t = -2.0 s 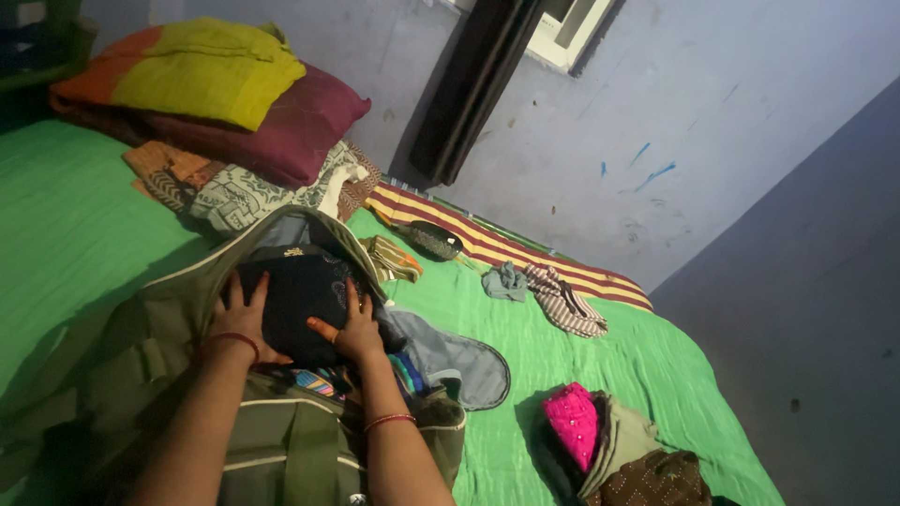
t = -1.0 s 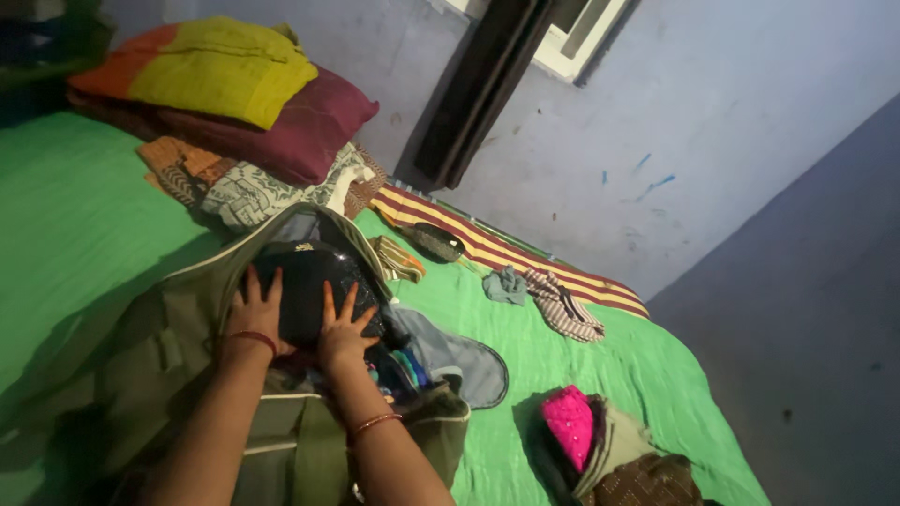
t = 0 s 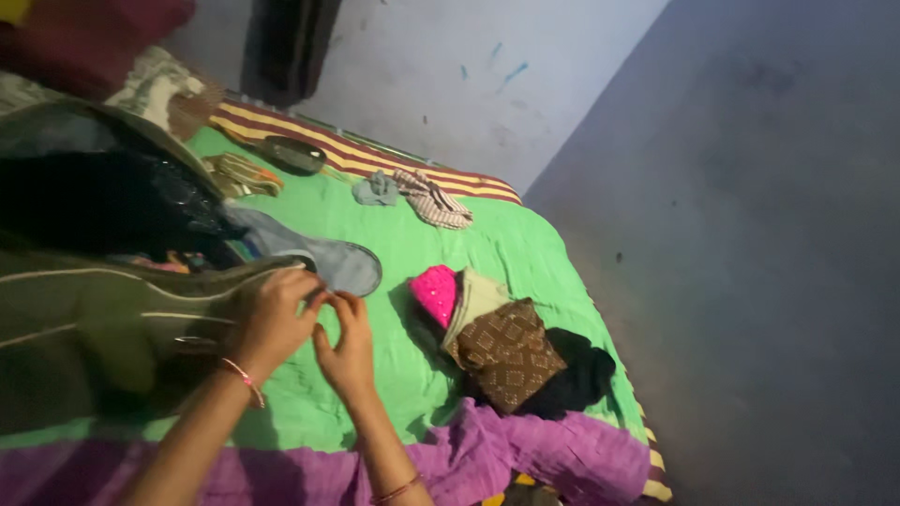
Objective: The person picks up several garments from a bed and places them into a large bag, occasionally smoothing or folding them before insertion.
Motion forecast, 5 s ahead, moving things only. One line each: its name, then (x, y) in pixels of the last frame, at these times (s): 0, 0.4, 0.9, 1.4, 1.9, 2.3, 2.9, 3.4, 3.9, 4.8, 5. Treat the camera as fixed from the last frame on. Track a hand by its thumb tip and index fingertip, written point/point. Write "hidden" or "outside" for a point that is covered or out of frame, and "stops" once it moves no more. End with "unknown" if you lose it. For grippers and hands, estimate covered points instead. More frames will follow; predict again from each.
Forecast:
brown dotted garment: (509, 353) (509, 353) (503, 346) (505, 347) (507, 345) (506, 330) (446, 337) (364, 304) (367, 321) (185, 237) (171, 221)
left hand: (323, 292)/(320, 283) (394, 346)/(392, 336) (401, 370)/(396, 359) (386, 383)/(380, 376) (389, 383)/(382, 377) (386, 386)/(380, 379) (405, 377)/(385, 309) (287, 332)/(312, 324) (325, 315)/(328, 303) (113, 226)/(101, 235) (117, 255)/(100, 244)
right hand: (317, 328)/(326, 296) (439, 338)/(456, 332) (485, 360)/(466, 362) (499, 360)/(478, 366) (481, 371)/(505, 342) (500, 350)/(503, 342) (501, 306)/(493, 301) (446, 287)/(432, 278) (429, 318)/(410, 310) (246, 215)/(241, 201) (242, 225)/(257, 197)

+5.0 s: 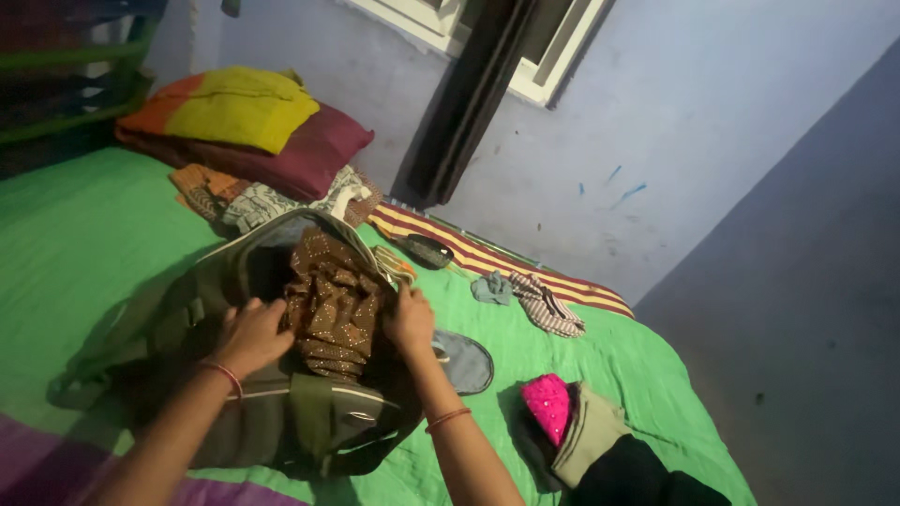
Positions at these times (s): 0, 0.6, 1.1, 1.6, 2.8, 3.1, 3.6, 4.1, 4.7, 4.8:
brown dotted garment: (335, 306) (333, 291) (307, 315) (318, 330) (294, 339) (321, 338) (319, 341) (330, 337) stops
left hand: (292, 329)/(281, 318) (295, 357)/(285, 338) (294, 375)/(287, 357) (291, 371)/(288, 352) (292, 368)/(282, 360) (296, 361)/(283, 358) (300, 372)/(287, 364) (414, 451)/(417, 427) (474, 498)/(479, 471) (467, 495)/(472, 468)
right hand: (383, 314)/(399, 291) (325, 332)/(337, 320) (306, 367)/(297, 357) (356, 362)/(354, 359) (328, 325)/(336, 314) (347, 360)/(340, 355) (335, 375)/(344, 368) (458, 447)/(468, 425) (544, 450)/(582, 458) (540, 450)/(583, 456)

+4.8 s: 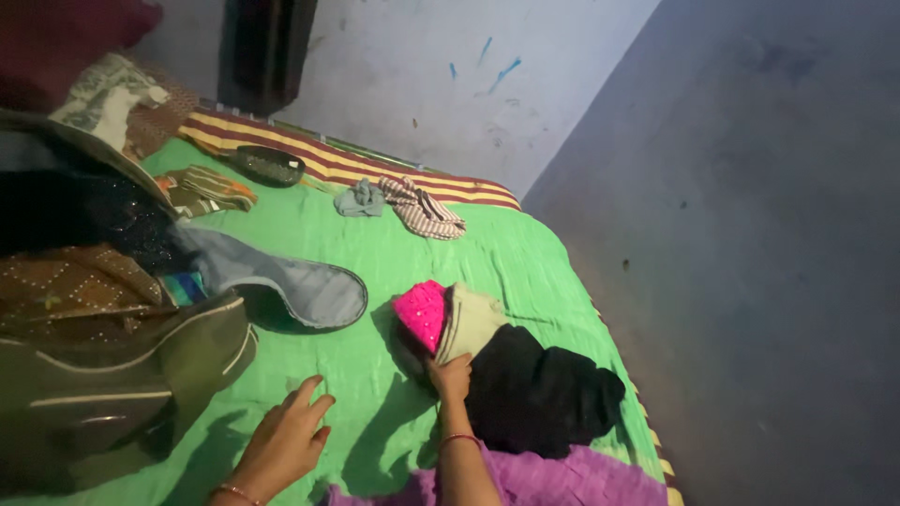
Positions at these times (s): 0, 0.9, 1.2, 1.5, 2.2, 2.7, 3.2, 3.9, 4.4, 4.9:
plain black garment: (541, 394) (530, 394) (493, 398) (498, 358) (155, 161) (144, 276) (104, 275) (115, 266) (43, 256) (98, 264)
left hand: (325, 430)/(329, 401) (337, 449)/(344, 419) (342, 449)/(349, 421) (328, 438)/(331, 411) outside (75, 362)/(49, 341) (81, 365)/(20, 327) (86, 395)/(35, 349) (95, 306)/(57, 294) (60, 345)/(74, 271)
right hand: (425, 359)/(469, 354) (524, 387)/(572, 412) (521, 386)/(511, 391) (547, 362)/(534, 355) (250, 143)/(232, 145) (209, 240)/(194, 246) (200, 296)/(206, 242) (64, 360)/(54, 351) (159, 337)/(102, 244) (187, 360)/(132, 310)

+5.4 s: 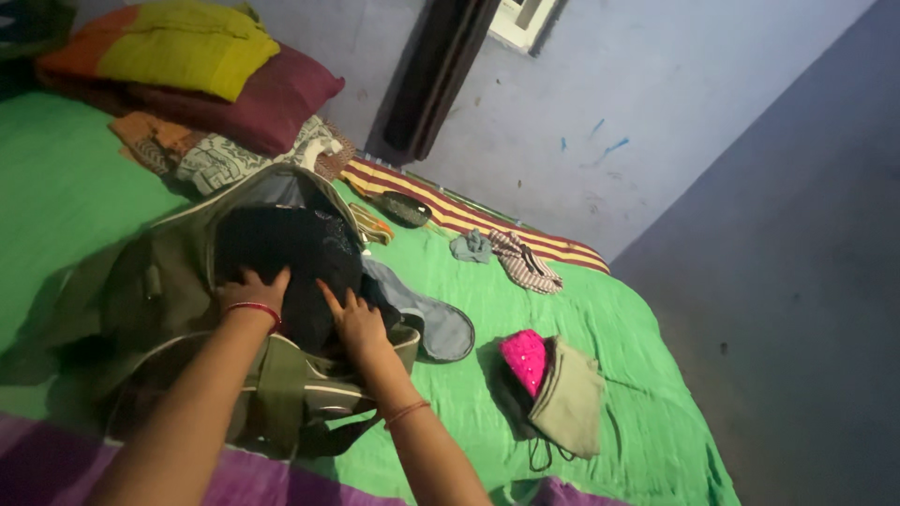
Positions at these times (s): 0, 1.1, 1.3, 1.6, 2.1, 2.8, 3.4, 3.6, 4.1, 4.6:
plain black garment: (295, 278) (302, 289) (301, 287) (300, 284) (271, 272) stops
folded pale green garment: (568, 398) (568, 398) (568, 398) (568, 398) (568, 398) (573, 411) (592, 406) (605, 406) (478, 252) (344, 286)
left hand: (272, 308)/(283, 266) (274, 345)/(280, 263) (296, 305)/(253, 255) (286, 268)/(234, 266) (289, 319)/(287, 279) (465, 453)/(467, 445) (438, 464)/(439, 453) (439, 465)/(439, 453) (393, 441)/(389, 434) (328, 409)/(320, 406)
right hand: (343, 317)/(323, 279) (325, 344)/(345, 359) (341, 322)/(358, 349) (368, 323)/(365, 339) (372, 367)/(371, 358) (564, 438)/(540, 443) (596, 407)/(574, 400) (616, 386)/(601, 379) (497, 262)/(485, 248) (350, 337)/(342, 335)

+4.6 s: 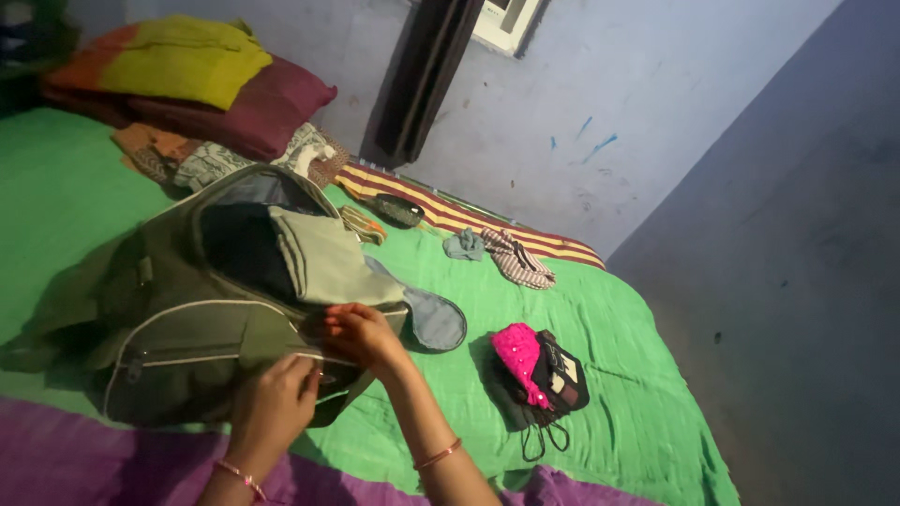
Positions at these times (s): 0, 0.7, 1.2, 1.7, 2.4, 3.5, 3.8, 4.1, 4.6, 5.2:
left hand: (317, 373)/(310, 371) (302, 326)/(296, 307) (314, 347)/(309, 326) (320, 359)/(317, 340) (334, 339)/(335, 347) (323, 353)/(325, 353) (327, 350)/(323, 352) (342, 305)/(341, 305) (343, 308)/(324, 256) (343, 293)/(331, 264)
right hand: (339, 313)/(332, 312) (363, 305)/(339, 276) (324, 329)/(311, 256) (317, 334)/(310, 270) (342, 307)/(365, 310) (341, 306)/(349, 313) (330, 321)/(341, 321) (327, 329)/(341, 324) (330, 316)/(349, 284) (315, 328)/(342, 290)

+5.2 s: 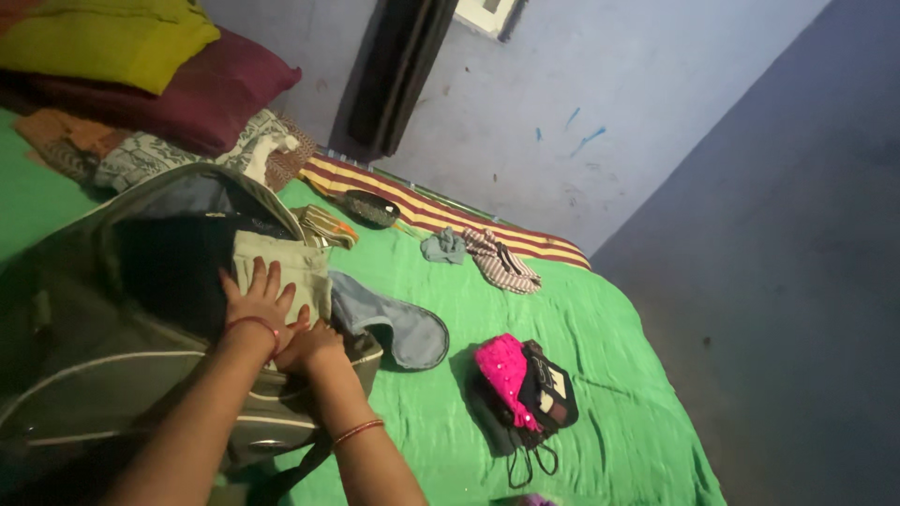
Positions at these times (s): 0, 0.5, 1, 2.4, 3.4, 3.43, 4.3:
black garment with white print: (551, 385) (551, 385) (551, 385) (555, 385) (363, 451) (359, 450) (331, 439)
left hand: (304, 317)/(291, 281) (307, 339)/(308, 322) (421, 439)/(427, 396) (430, 471)/(432, 452) (316, 430)/(360, 420) (313, 429)/(355, 419) (276, 397)/(333, 406)
right hand: (273, 355)/(307, 308) (297, 356)/(312, 355) (386, 424)/(399, 395) (563, 406)/(570, 400) outside/(372, 455) (387, 503)/(372, 454) (364, 491)/(355, 434)

